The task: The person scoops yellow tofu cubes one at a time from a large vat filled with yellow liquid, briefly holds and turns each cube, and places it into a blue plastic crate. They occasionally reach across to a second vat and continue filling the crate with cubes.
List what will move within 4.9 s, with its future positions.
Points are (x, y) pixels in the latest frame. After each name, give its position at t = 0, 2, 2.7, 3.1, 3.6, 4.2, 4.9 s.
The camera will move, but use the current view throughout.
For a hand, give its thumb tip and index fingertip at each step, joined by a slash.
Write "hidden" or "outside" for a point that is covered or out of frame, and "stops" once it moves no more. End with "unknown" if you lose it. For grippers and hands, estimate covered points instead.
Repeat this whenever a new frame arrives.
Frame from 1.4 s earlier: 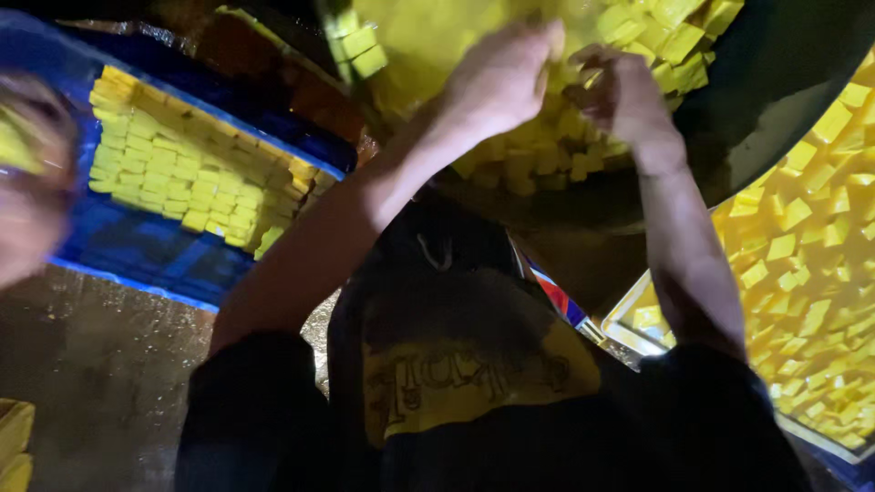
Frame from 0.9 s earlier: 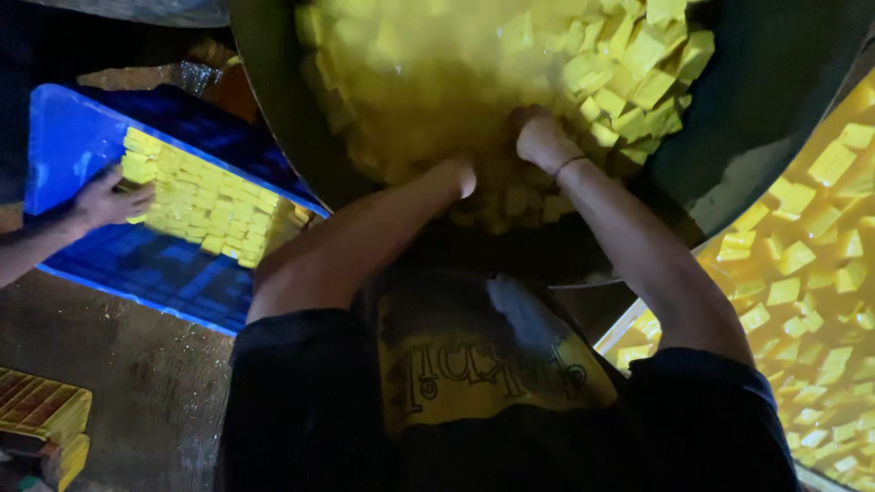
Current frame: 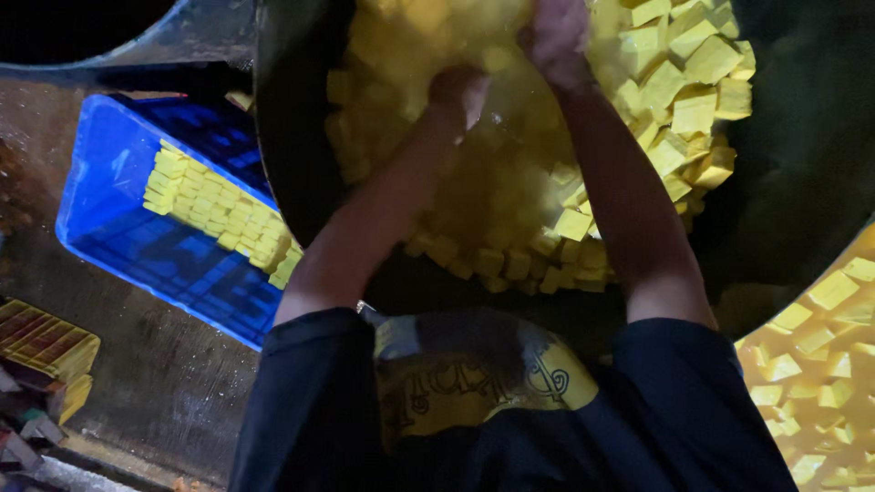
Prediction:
handful of yellow tofu cubes: hidden (297, 132) (318, 228) (331, 258) (312, 208) hidden hidden
left hand: (472, 111)/(481, 86) (244, 115)/(269, 79) (297, 195)/(306, 155) (302, 226)/(325, 209) (277, 197)/(307, 188) (325, 198)/(332, 196) (501, 170)/(504, 140)
right hand: (508, 16)/outside (435, 77)/(451, 79) (283, 270)/(274, 238) (302, 286)/(284, 242) (287, 211)/(295, 191) (300, 227)/(294, 195) (528, 205)/(535, 180)

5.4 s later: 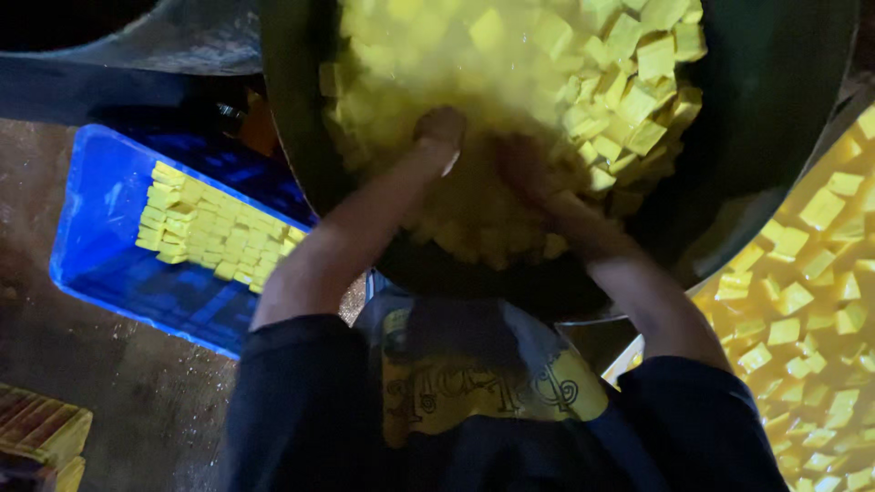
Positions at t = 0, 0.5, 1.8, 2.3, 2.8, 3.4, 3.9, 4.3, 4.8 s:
handful of yellow tofu cubes: hidden hidden hidden hidden (278, 97) (286, 212) (303, 266) (248, 293) hidden
left hand: (460, 124)/(458, 115) (489, 66)/(490, 39) unknown
right hand: (483, 149)/(480, 136) outside (511, 87)/(515, 51) (505, 79)/(504, 71) (470, 71)/(466, 54) (278, 248)/(257, 218) (267, 293)/(267, 279) (238, 315)/(244, 278) (270, 273)/(262, 253)

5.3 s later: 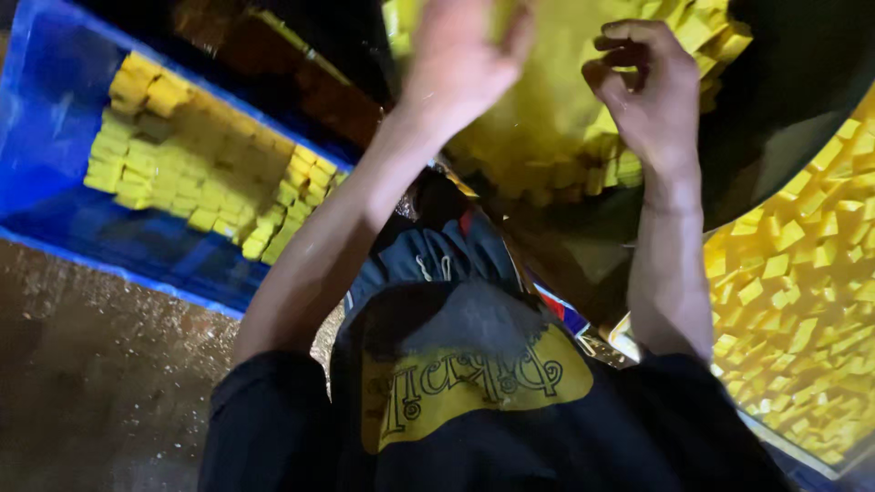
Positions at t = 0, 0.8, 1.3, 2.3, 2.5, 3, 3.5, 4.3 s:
left hand: (556, 23)/outside (517, 12)/(517, 4) outside outside outside outside outside outside
right hand: (582, 78)/(594, 38) outside outside outside outside outside outside outside

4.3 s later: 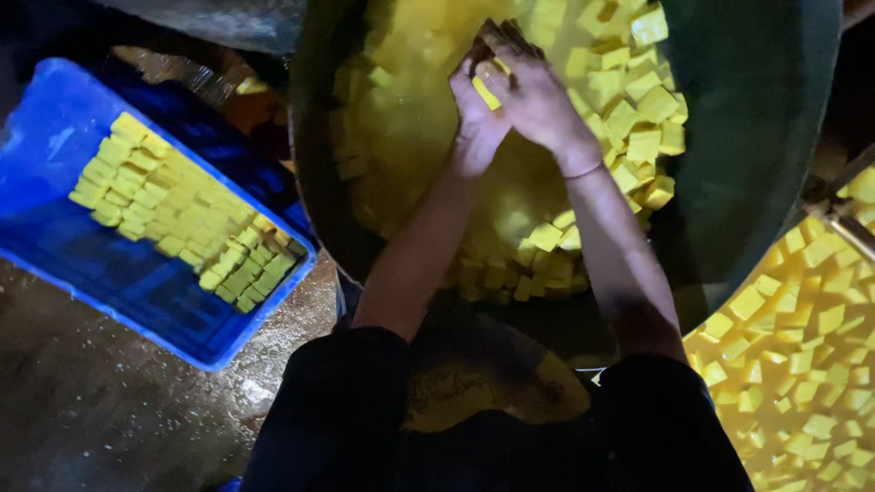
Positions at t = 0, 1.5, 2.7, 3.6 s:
handful of yellow tofu cubes: (489, 86) (298, 271) hidden hidden
left hand: (467, 28)/(494, 14) (263, 231)/(292, 221) (229, 173)/(200, 160) (500, 200)/(499, 189)
right hand: (488, 70)/(485, 46) (288, 309)/(246, 252) (266, 296)/(262, 255) (516, 222)/(524, 214)

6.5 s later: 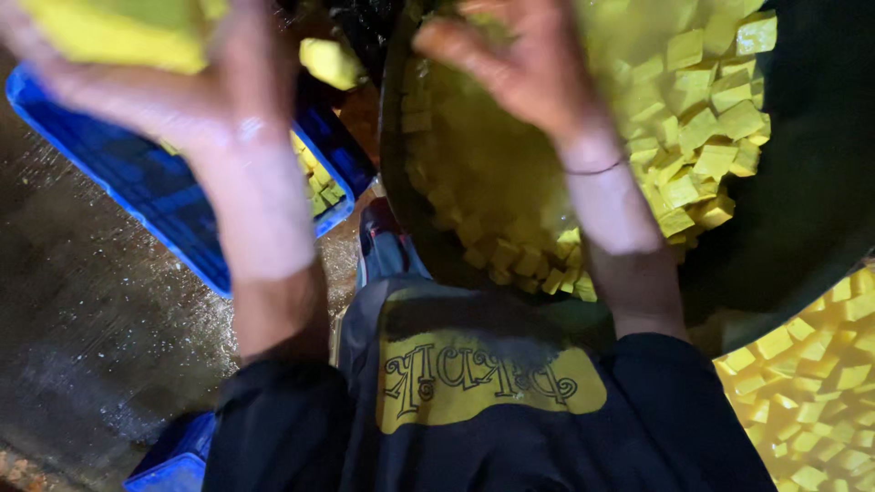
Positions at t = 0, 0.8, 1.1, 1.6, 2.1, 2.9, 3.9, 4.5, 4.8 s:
handful of yellow tofu cubes: hidden (264, 68) (298, 81) (296, 109) (293, 171) (184, 175) hidden hidden hidden
few yellow tofu cubes: hidden hidden (550, 27) (470, 108) hidden hidden hidden hidden hidden
right hand: (487, 36)/outside (544, 12)/(565, 3) (536, 24)/(539, 9) (484, 111)/(475, 75) (265, 204)/(233, 145) (163, 191)/(186, 161) (524, 228)/(545, 204) (518, 211)/(517, 194) (559, 133)/(560, 129)

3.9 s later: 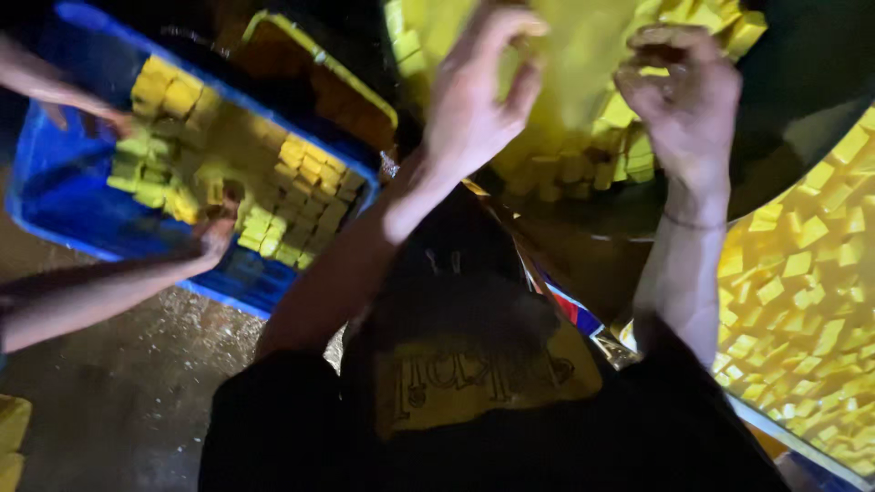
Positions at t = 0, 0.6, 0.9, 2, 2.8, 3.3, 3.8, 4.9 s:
handful of yellow tofu cubes: hidden hidden hidden outside outside outside (306, 13) (235, 147)
left hand: (519, 71)/(525, 38) (489, 113)/(487, 111) (513, 53)/(513, 53) outside outside outside (259, 15)/outside (230, 184)/(258, 143)
right hand: (601, 97)/(615, 59) (545, 122)/(536, 104) (565, 12)/(563, 7) outside outside outside outside (238, 158)/(217, 163)

